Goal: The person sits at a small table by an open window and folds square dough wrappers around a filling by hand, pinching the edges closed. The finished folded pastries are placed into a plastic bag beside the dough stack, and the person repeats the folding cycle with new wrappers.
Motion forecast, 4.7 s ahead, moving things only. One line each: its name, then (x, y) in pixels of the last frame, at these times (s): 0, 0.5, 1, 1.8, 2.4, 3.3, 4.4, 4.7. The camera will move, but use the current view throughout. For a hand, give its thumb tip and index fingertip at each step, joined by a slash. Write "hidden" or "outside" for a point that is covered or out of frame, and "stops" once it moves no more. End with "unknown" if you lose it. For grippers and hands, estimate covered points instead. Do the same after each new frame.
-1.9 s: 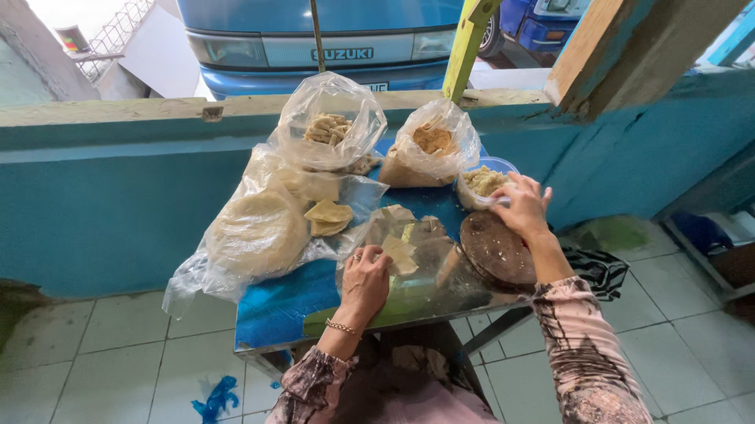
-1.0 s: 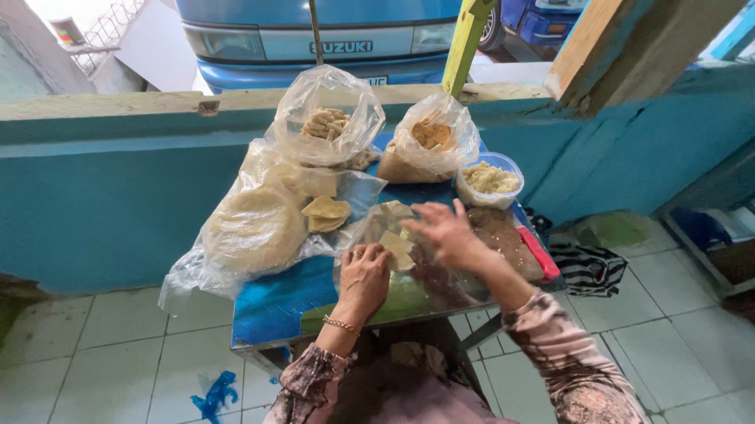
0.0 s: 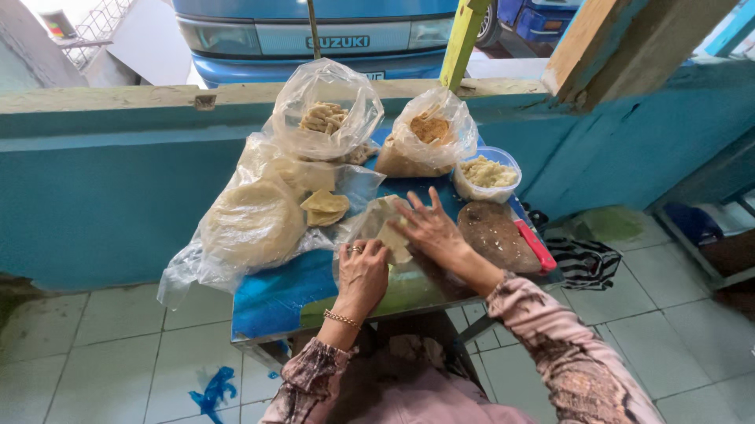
small white spoon: hidden hidden hidden (440, 139) (409, 221) (400, 244) hidden hidden
left hand: (383, 263)/(387, 253) (389, 260)/(389, 254) (387, 269)/(389, 257) (387, 266)/(387, 260) (369, 255)/(371, 250) (379, 266)/(389, 255) (377, 261)/(367, 258) (376, 255)/(371, 254)
right hand: (412, 236)/(391, 222) (490, 207)/(484, 192) (435, 138)/(441, 133) (450, 130)/(448, 131) (429, 213)/(428, 213) (421, 248)/(411, 238) (415, 243)/(420, 241) (403, 255)/(410, 250)

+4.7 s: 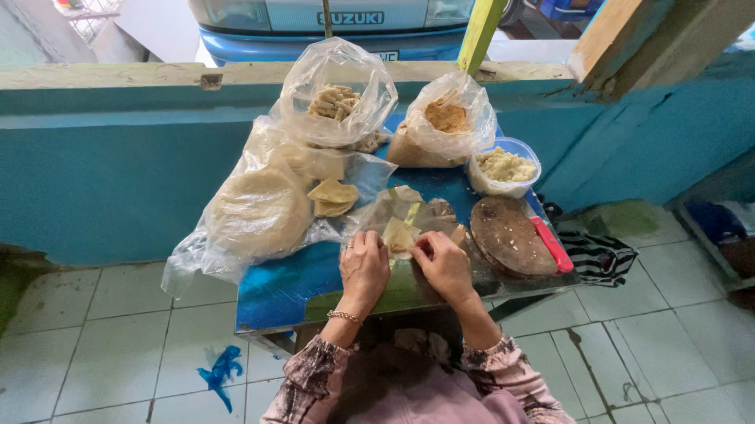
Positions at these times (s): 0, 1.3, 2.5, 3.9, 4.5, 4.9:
thin pale dough wrapper: (399, 239) (399, 233) (403, 279) (396, 277) (400, 274) (401, 274)
left hand: (384, 246)/(378, 245) (393, 245)/(391, 244) (383, 220)/(393, 218) (399, 295)/(395, 291) (396, 294)/(393, 290) (398, 285)/(395, 284)
right hand: (412, 247)/(419, 242) (401, 255)/(403, 249) (407, 289)/(413, 283) (400, 285)/(404, 280) (405, 286)/(405, 283) (407, 292)/(408, 284)

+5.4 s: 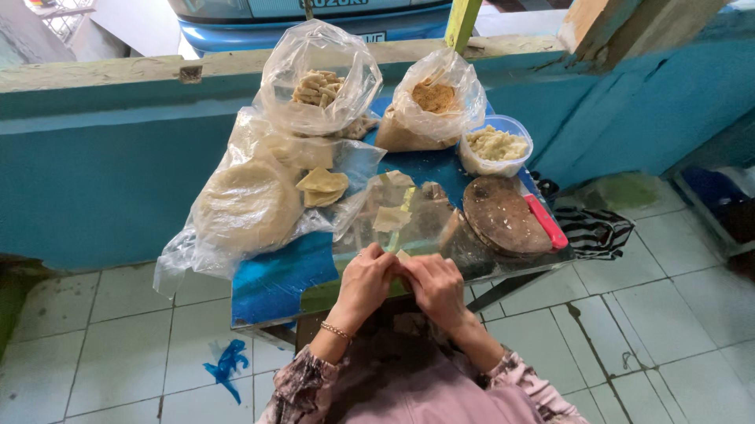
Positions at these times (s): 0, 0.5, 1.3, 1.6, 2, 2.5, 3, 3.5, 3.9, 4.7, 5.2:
thin pale dough wrapper: (390, 219) (390, 219) (395, 219) (391, 224) (394, 232) (397, 237) (395, 236) (396, 238) (398, 245) (397, 253) (397, 253)
left hand: (398, 267)/(393, 268) (396, 256)/(392, 258) (399, 254)/(398, 240) (394, 254)/(396, 238) (394, 257)/(394, 245) (387, 262)/(391, 248) (382, 263)/(387, 252) (384, 264)/(387, 252) (391, 271)/(390, 261) (383, 275)/(388, 270) (383, 277)/(390, 269)
right hand: (406, 269)/(407, 263) (410, 276)/(407, 255) (353, 65)/(342, 49) (408, 116)/(402, 112) (487, 139)/(489, 138) (467, 195)/(439, 186) (407, 230)/(383, 214) (474, 167)/(474, 142) (470, 156)/(473, 138) (439, 122)/(444, 115) (436, 110)/(434, 109)

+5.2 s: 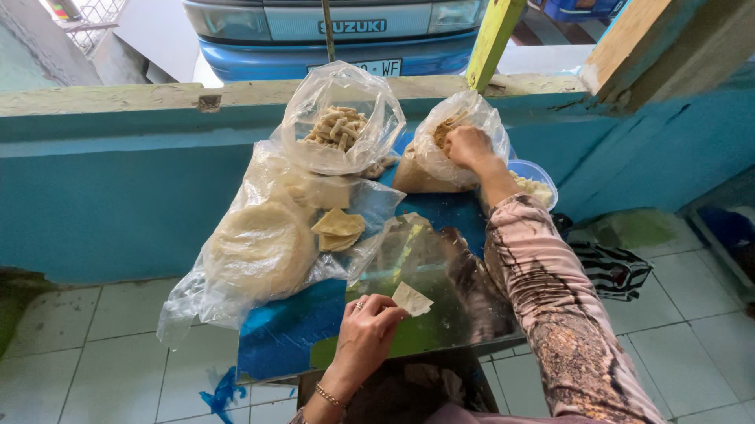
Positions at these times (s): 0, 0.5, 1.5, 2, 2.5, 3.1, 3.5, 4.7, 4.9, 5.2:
small white spoon: hidden (476, 143) (417, 290) (463, 179) (456, 149) stops
left hand: (395, 322)/(403, 314) (387, 309)/(390, 300) (395, 311)/(409, 292) (386, 307)/(382, 303) (393, 303)/(388, 302) (399, 307)/(396, 296) (398, 301)/(396, 299) (401, 304)/(395, 303) (402, 314)/(398, 313) (402, 297)/(398, 297)
right hand: (452, 143)/(450, 142) (483, 135)/(485, 135) (437, 294)/(427, 280) (476, 177)/(472, 180) (428, 271)/(431, 268) (419, 303)/(420, 286) (410, 304)/(409, 299) (408, 317)/(411, 309) (408, 304)/(411, 299) (411, 310)/(413, 300)

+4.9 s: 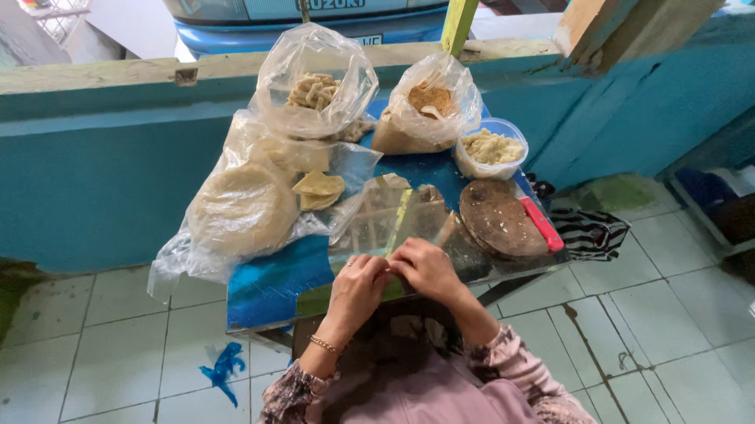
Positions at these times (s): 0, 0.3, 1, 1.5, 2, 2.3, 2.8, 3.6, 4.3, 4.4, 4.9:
thin pale dough wrapper: (388, 264) (390, 257) (384, 239) hidden hidden hidden hidden hidden hidden hidden hidden
small bunch of dough wrappers: (317, 185) (317, 185) (317, 185) (317, 185) (348, 172) (361, 180) (366, 187) (369, 186) (367, 189) (367, 190) (365, 180)
left hand: (386, 274)/(383, 273) (387, 260)/(383, 260) (360, 242)/(366, 235) (364, 244)/(370, 239) (339, 183)/(338, 176) (359, 187)/(361, 189) (360, 188)/(362, 187) (360, 186)/(364, 184) (354, 185)/(356, 183) (352, 185)/(357, 179) (369, 189)/(368, 189)
right hand: (392, 265)/(395, 260) (395, 269)/(396, 260) (385, 252)/(389, 234) (316, 176)/(317, 165) (356, 172)/(355, 168) (369, 195)/(372, 186) (375, 187)/(371, 184) (374, 188)/(371, 179) (385, 176)/(384, 165) (385, 178)/(382, 173) (373, 187)/(375, 178)

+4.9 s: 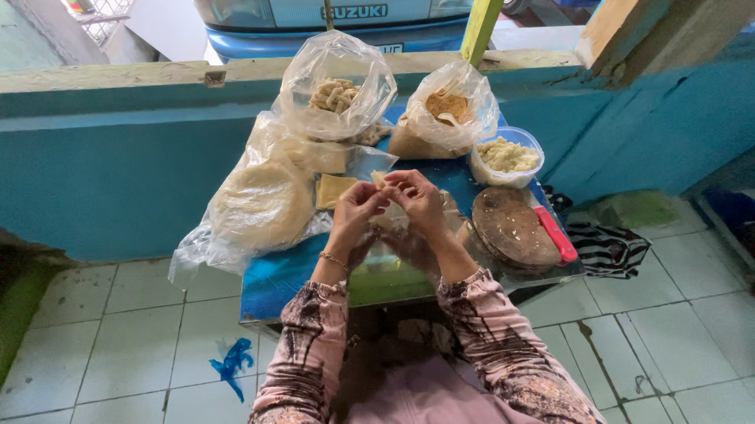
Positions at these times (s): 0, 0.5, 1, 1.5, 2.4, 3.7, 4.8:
small bunch of dough wrappers: (380, 183) (381, 186) (382, 188) (383, 191) (386, 189) (387, 194) (363, 184)
left hand: (384, 193)/(383, 192) (378, 190)/(379, 188) (375, 189)/(378, 190) (381, 192)/(385, 189) (385, 192)/(383, 192) (381, 193)/(383, 194) (346, 181)/(350, 183)
right hand: (388, 190)/(390, 181) (393, 189)/(390, 185) (389, 189)/(388, 185) (391, 190)/(390, 186) (396, 184)/(392, 185) (399, 185)/(393, 185) (410, 198)/(414, 192)

